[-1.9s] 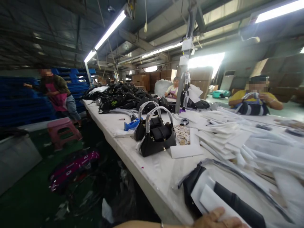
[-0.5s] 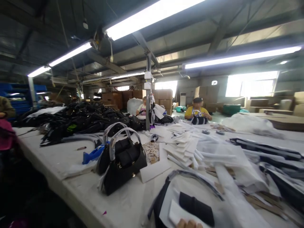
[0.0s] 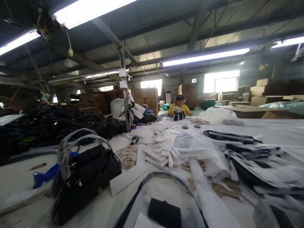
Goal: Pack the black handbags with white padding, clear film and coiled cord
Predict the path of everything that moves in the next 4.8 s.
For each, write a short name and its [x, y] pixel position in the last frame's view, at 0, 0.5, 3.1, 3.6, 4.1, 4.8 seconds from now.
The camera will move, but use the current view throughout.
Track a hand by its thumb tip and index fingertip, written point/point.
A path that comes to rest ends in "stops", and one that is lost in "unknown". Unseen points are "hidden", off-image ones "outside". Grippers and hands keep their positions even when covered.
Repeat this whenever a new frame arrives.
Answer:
black handbag with white foam padding: [161, 212] [161, 212] hidden [153, 194] [155, 200] [156, 205]

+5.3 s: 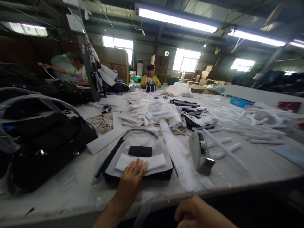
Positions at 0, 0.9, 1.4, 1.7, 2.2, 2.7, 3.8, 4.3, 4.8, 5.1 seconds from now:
clear film strip: [146, 201] [152, 147] [154, 134] [153, 134] [150, 138] [148, 157] [166, 201] [166, 197] [162, 186] [164, 192]

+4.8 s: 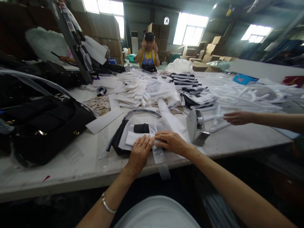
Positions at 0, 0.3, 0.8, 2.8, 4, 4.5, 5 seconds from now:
white foam tube: [219, 127] [219, 127] [219, 127] [242, 133] [135, 153] [132, 154] [133, 155]
clear film strip: [159, 155] [161, 159] [152, 129] [152, 129] [152, 129] [152, 129] [162, 168]
right hand: [156, 145]/[153, 140] [158, 147]/[154, 143] [154, 140]/[153, 139] [236, 138]/[234, 137] [143, 153]/[141, 155] unknown

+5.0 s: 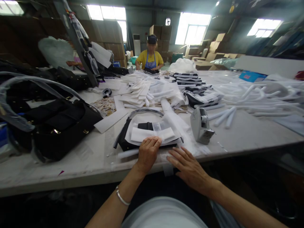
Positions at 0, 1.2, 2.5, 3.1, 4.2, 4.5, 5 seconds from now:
clear film strip: [166, 165] [166, 155] [158, 131] [157, 132] [155, 128] stops
small piece of clear tape: hidden hidden hidden hidden [212, 129] [204, 140] [157, 131]
right hand: [176, 166]/[168, 158] [166, 156]/[164, 159] [156, 132]/[157, 132] [156, 130]/[159, 128] [211, 128]/[213, 132] [206, 141]/[210, 145] [160, 132]/[160, 131]

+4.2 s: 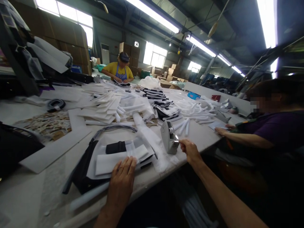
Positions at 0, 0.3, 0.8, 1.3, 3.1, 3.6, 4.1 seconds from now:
small piece of clear tape: [179, 141] [174, 152] [131, 153] [130, 153] hidden hidden hidden
left hand: [130, 170]/[136, 159] [130, 171]/[136, 160] [129, 172]/[136, 160] [131, 171]/[136, 159] [119, 176]/[113, 167] [110, 178]/[109, 167] [111, 191]/[100, 171]
right hand: [178, 140]/[180, 143] [175, 152]/[179, 156] [134, 153]/[135, 152] [128, 130]/[124, 127] unknown

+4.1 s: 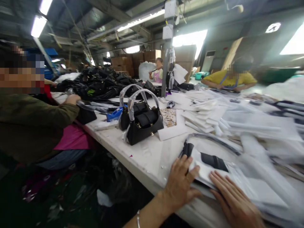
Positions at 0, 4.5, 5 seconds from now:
clear film strip: [105, 125] [117, 141] [116, 140]
left hand: [203, 195]/[198, 167] [113, 136]/[116, 135] [136, 149]/[137, 142]

